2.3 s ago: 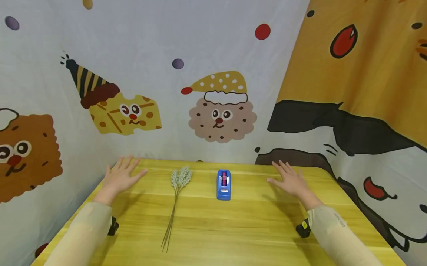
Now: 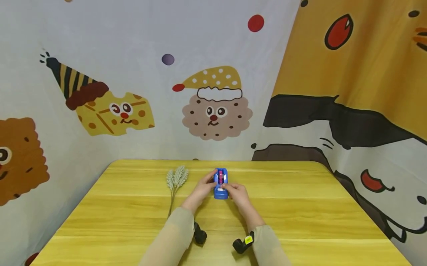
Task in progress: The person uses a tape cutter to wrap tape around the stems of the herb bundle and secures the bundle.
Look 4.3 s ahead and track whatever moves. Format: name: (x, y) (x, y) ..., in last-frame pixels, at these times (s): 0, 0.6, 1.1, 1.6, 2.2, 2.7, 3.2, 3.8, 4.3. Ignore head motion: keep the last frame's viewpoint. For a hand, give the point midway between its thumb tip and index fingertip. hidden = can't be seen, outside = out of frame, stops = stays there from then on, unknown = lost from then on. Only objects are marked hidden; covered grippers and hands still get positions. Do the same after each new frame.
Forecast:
right hand: (224, 186) (223, 186) (222, 187) (221, 187) (222, 186) (222, 188) (222, 191) (222, 196) (223, 200)

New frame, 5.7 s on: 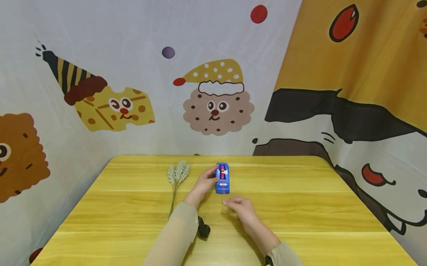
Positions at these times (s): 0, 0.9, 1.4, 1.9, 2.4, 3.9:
right hand: (225, 205) (225, 211) (225, 217) (225, 218) (226, 219) (226, 222)

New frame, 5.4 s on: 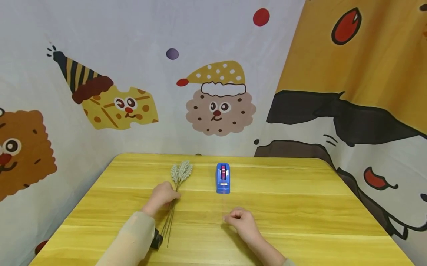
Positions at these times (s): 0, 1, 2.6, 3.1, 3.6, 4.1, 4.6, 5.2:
pale green herb bundle: (175, 196) (172, 180) (200, 208) (212, 238) (225, 228) (231, 206) (234, 207) (236, 210)
left hand: (175, 198) (176, 177) (187, 212) (198, 234) (214, 229) (222, 210) (222, 211) (223, 214)

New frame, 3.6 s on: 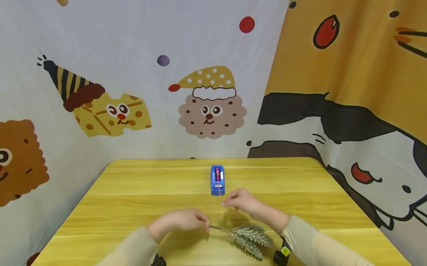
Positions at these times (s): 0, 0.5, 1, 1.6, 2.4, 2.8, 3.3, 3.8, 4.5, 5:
pale green herb bundle: (220, 228) (225, 206) (228, 207) (230, 210) stops
left hand: (209, 229) (217, 210) (217, 211) stops
right hand: (225, 207) (224, 205) (222, 210) (222, 217) (222, 217) (221, 216) (221, 212) (223, 209) (220, 213) (219, 212)

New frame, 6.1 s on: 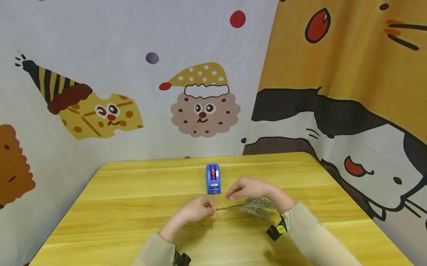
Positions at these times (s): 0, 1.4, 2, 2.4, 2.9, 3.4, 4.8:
right hand: (229, 200) (226, 212) (226, 212) (224, 213) (224, 211) stops

